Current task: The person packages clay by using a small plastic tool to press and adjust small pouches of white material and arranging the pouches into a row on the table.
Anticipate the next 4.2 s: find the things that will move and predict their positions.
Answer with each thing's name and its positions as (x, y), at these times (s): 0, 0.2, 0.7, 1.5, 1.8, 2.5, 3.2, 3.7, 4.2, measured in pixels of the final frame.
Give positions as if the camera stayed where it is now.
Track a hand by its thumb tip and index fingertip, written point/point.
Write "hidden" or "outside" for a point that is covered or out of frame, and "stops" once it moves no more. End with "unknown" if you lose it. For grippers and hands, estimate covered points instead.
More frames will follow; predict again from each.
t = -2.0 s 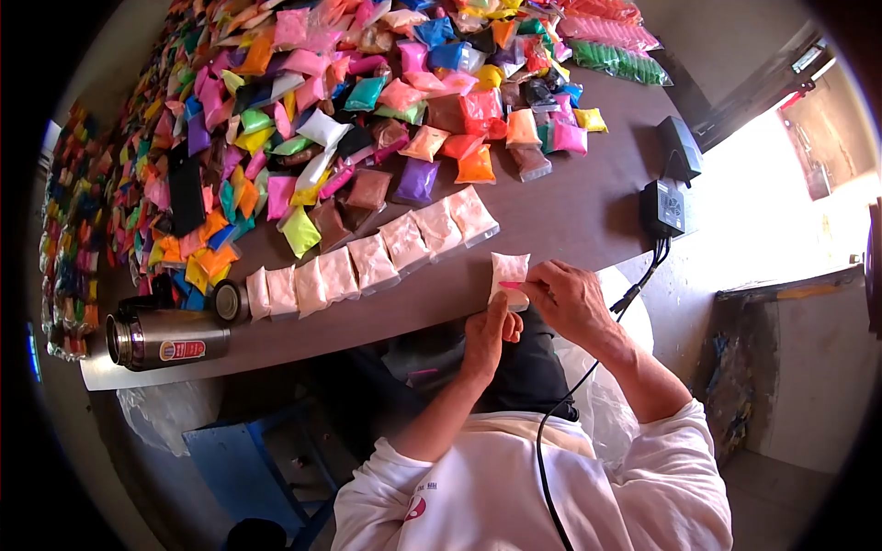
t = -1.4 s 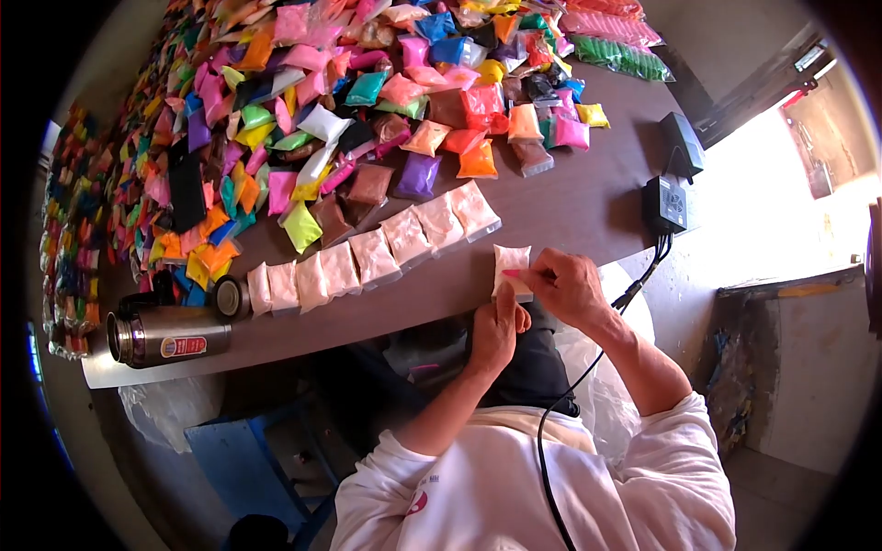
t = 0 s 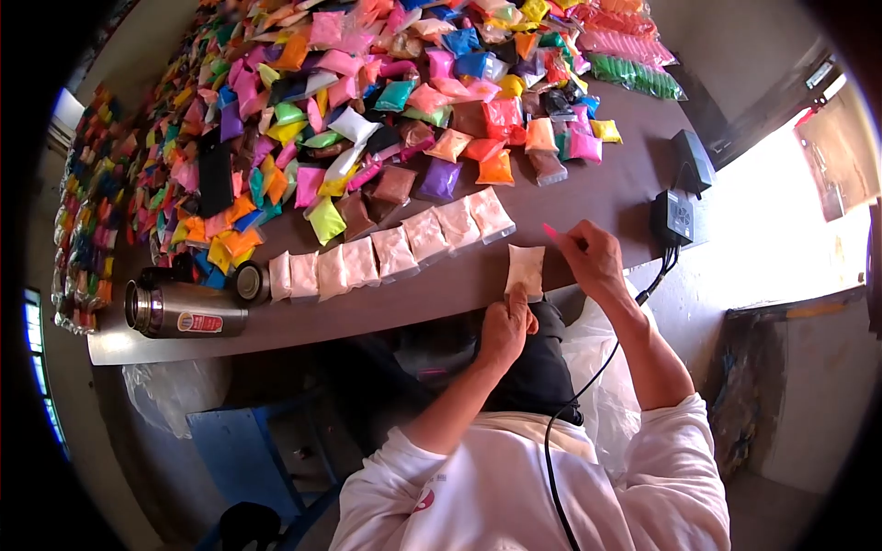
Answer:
small pink plastic tool: (553, 233) (534, 268) (562, 214) (518, 203) (490, 213) (395, 254) (309, 295) (350, 245) hidden
pale white clay pouch: (525, 271) (525, 270) (546, 216) (515, 205) (513, 201) (520, 205) stops
left hand: (518, 283)/(522, 326) (523, 287)/(528, 323) (480, 314)/(484, 343) (438, 331)/(441, 344) (439, 332)/(441, 343) (436, 329)/(442, 345) (432, 331)/(437, 346) (436, 332)/(439, 346) (431, 338)/(433, 353)
right hand: (565, 240)/(570, 242) (532, 277)/(540, 271) (551, 216)/(558, 210) (506, 211)/(515, 197) (475, 217)/(484, 207) (365, 256)/(373, 243) (328, 292)/(325, 282) (371, 250)/(351, 221) (460, 67)/(465, 61)

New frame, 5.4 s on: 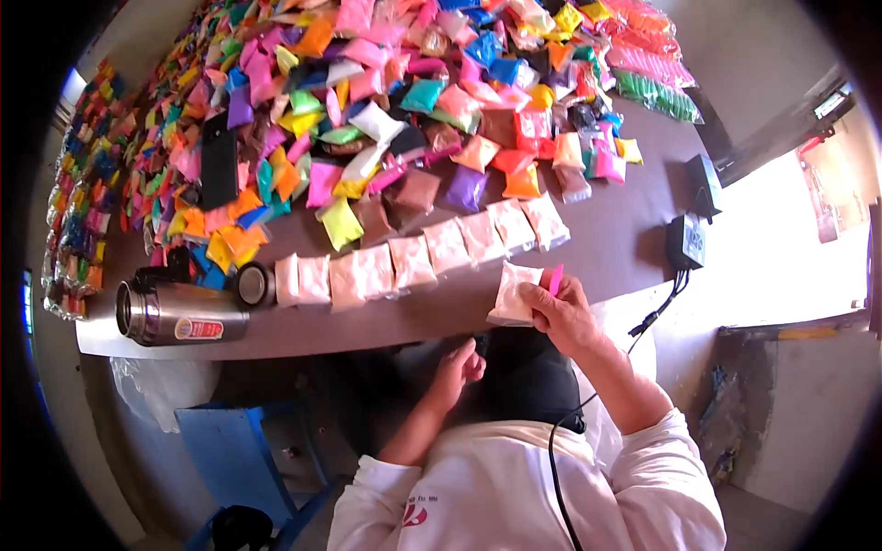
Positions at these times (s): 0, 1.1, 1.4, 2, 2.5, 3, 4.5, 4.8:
small pink plastic tool: (555, 281) (548, 337) (548, 334) (547, 348) (541, 346) (536, 349) (546, 347) (544, 340)
pale white clay pouch: (515, 293) (523, 348) stops
left hand: (470, 344)/(469, 366) (505, 360)/(515, 380) (504, 360)/(511, 379) (507, 365)/(512, 384) (504, 362)/(507, 388) stops
right hand: (526, 284)/(537, 304) (521, 343)/(515, 352) (524, 333)/(515, 334) (523, 349)/(512, 372) (525, 340)/(514, 352) (515, 349)/(505, 366) (522, 343)/(514, 350) (515, 344)/(509, 348)

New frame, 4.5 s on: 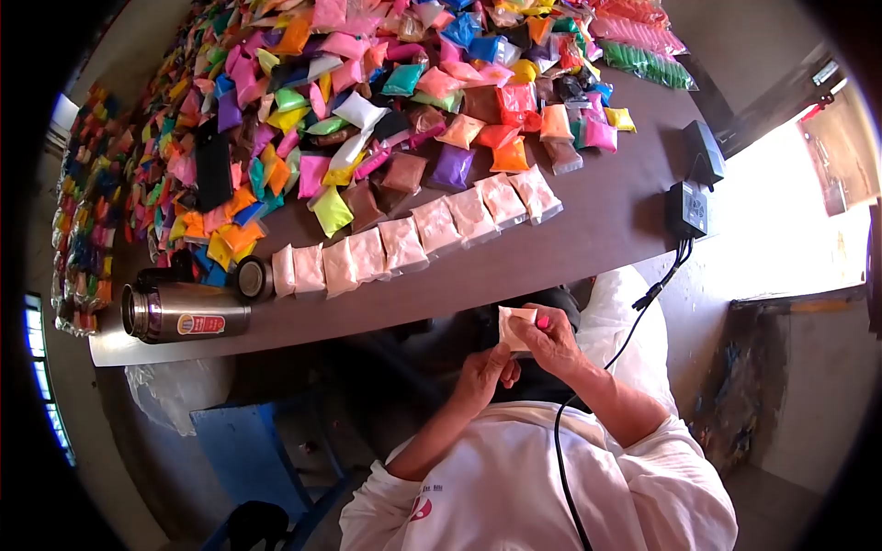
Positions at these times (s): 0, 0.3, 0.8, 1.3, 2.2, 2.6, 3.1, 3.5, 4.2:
small pink plastic tool: (543, 322) (539, 314) (543, 312) (523, 373) (538, 323) (525, 329) (524, 333) (533, 328) (534, 327)
pale white clay pouch: (517, 328) (516, 324) (510, 325) (506, 330) (502, 325) (512, 340) stops
left hand: (503, 346)/(504, 376) (503, 339)/(506, 372) (499, 335)/(501, 370) (501, 341)/(512, 357) (482, 335)/(493, 364) (496, 345)/(496, 376) (502, 355)/(514, 375) (505, 357)/(518, 372) (501, 353)/(505, 378)
right hand: (517, 319)/(510, 327) (509, 320)/(504, 325) (523, 317)/(503, 328) (498, 367)/(492, 358) (518, 325)/(501, 335) (518, 355)/(500, 348) (507, 329)/(503, 346) (507, 342)/(501, 349) (514, 335)/(503, 345)

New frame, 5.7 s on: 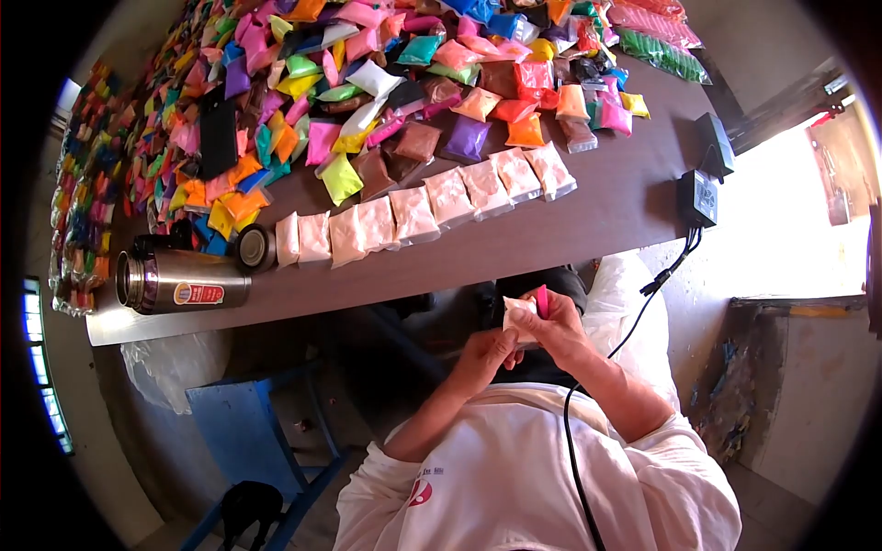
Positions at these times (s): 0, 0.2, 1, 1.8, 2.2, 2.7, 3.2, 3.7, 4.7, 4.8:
small pink plastic tool: (542, 300) (540, 302) (547, 302) (554, 299) (558, 299) (559, 306) (556, 309) (622, 257) (599, 108) (590, 64)
pale white clay pouch: (520, 318) (516, 317) (522, 316) (529, 318) (531, 317) (529, 320) (527, 318) (591, 256) (584, 168) (584, 168)
left hand: (509, 330)/(515, 358) (503, 328)/(513, 353) (511, 328)/(515, 355) (522, 334)/(524, 360) (527, 335)/(526, 360) (522, 336)/(522, 358) (522, 334)/(521, 361) (517, 328)/(507, 358) (453, 310)/(454, 329) (453, 311)/(454, 330)
right hand: (519, 309)/(517, 314) (524, 309)/(522, 318) (527, 309)/(524, 316) (526, 313)/(524, 313) (529, 307)/(523, 308) (529, 317)/(524, 325) (529, 321)/(527, 332) (596, 251)/(588, 253) (586, 105)/(586, 104) (583, 61)/(582, 60)

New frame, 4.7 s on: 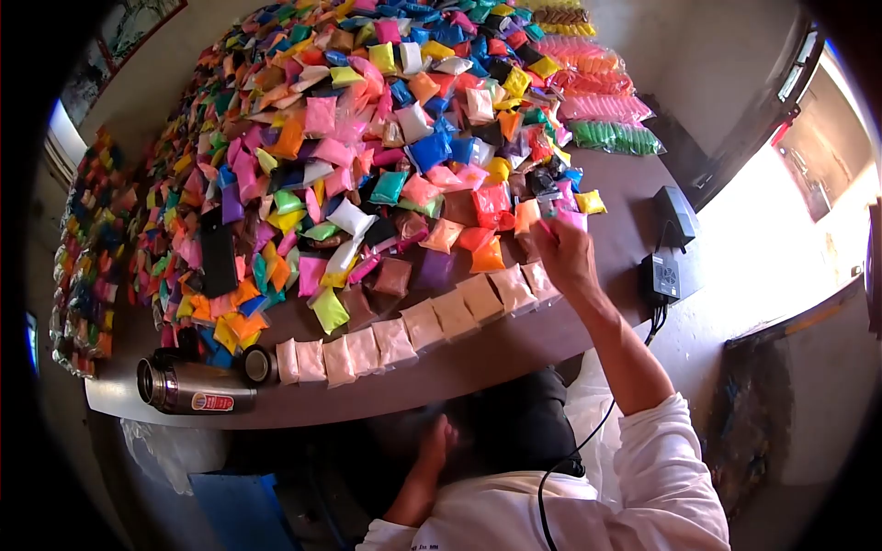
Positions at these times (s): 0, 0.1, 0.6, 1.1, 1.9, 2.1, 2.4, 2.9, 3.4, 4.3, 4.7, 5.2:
small pink plastic tool: (547, 229) (536, 187) (456, 109) (561, 269) (525, 411) (527, 416) (528, 410) (537, 403) (532, 402) (535, 419) (544, 412) (536, 417)
pale white clay pouch: (480, 106) (480, 106) (471, 95) (518, 271) (493, 418) (501, 426) (503, 417) (509, 419) (500, 421) (515, 421) stops
left hand: (442, 414)/(444, 430) (441, 415)/(444, 431) (429, 420)/(434, 435) (448, 413)/(449, 429) (483, 427)/(496, 442) (481, 420)/(494, 431) (492, 427)/(503, 437) (501, 430)/(509, 438) (486, 425)/(501, 446) (494, 428)/(509, 449) (503, 432)/(512, 454) (495, 427)/(505, 449)
right hand: (534, 229)/(536, 226) (528, 187)/(529, 183) (465, 119)/(470, 110) (533, 283)/(519, 271) (500, 420)/(495, 428) (501, 431)/(504, 437) (506, 418)/(507, 425) (518, 407)/(506, 411) (512, 418)/(503, 420) (510, 428)/(503, 435) (517, 409)/(507, 416) (512, 419)/(501, 428)

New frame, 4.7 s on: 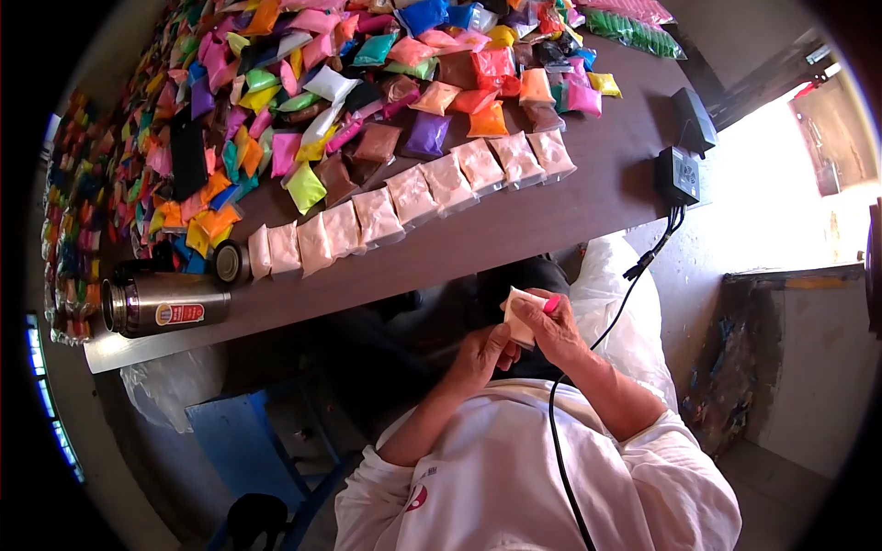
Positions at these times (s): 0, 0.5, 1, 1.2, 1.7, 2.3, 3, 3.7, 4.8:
small pink plastic tool: (551, 304) (542, 310) (544, 310) (544, 313) (545, 307) (541, 312) (602, 133) (586, 132) hidden
pale white clay pouch: (524, 315) (517, 314) (522, 314) (522, 315) (513, 314) (514, 328) (584, 148) (576, 146) (564, 148)
left hand: (503, 326)/(513, 355) (494, 320)/(504, 348) (503, 321)/(507, 352) (500, 321)/(505, 352) (493, 318)/(499, 348) (492, 326)/(494, 350) (442, 311)/(441, 331) stops
right hand: (521, 299)/(507, 308) (515, 311)/(501, 322) (518, 305)/(506, 329) (521, 313)/(505, 330) (523, 315)/(506, 323) (517, 321)/(511, 322) (581, 141)/(595, 140) (566, 144)/(584, 140) (412, 189)/(432, 180)

